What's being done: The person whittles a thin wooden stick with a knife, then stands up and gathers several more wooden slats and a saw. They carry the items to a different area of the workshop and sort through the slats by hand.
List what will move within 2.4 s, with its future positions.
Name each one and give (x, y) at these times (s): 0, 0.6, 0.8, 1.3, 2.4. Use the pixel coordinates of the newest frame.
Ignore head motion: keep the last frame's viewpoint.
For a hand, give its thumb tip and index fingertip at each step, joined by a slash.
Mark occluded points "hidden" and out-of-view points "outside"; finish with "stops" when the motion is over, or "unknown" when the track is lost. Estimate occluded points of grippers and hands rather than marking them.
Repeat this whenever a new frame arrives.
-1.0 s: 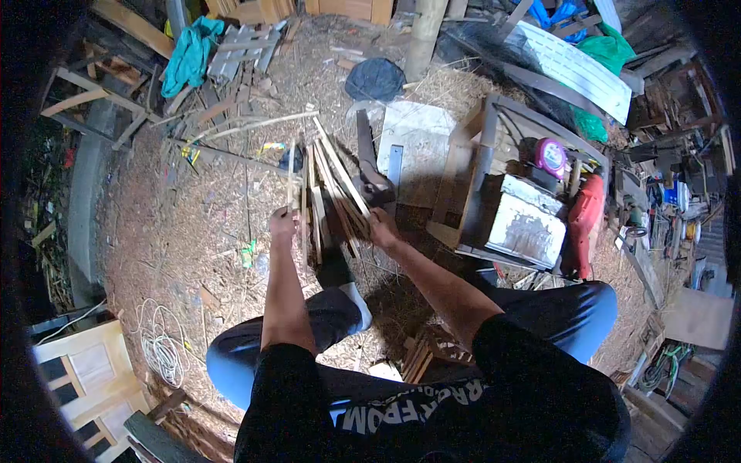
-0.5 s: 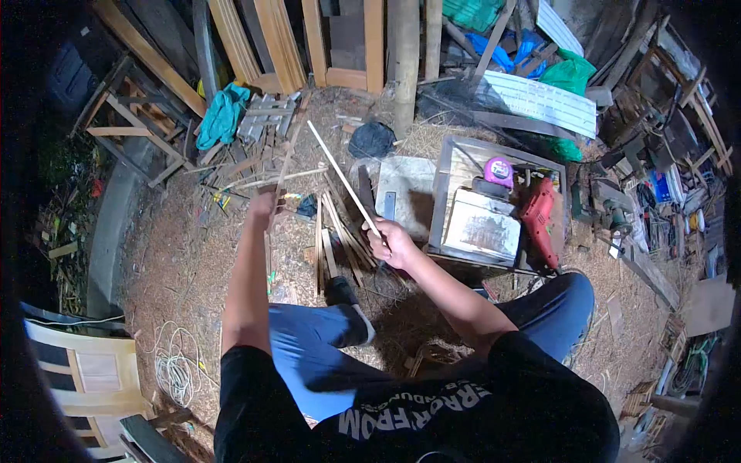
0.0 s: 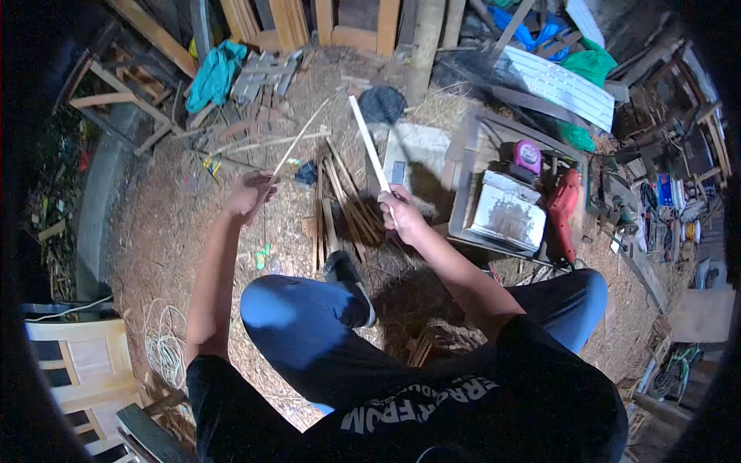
thin wooden slat: (298, 140) (308, 186) stops
pale wooden slat: (372, 153) (348, 170) stops
wooden slat with a row of holes: hidden (334, 181) (334, 181) (335, 180) (363, 97)
left hand: (271, 183)/(275, 175) (306, 219)/(300, 211) (319, 232)/(314, 224) (319, 227)/(313, 220) (278, 181)/(279, 165)
right hand: (383, 193)/(384, 194) (346, 214)/(343, 200) (336, 214)/(338, 201) (345, 219)/(342, 201) (388, 79)/(379, 86)

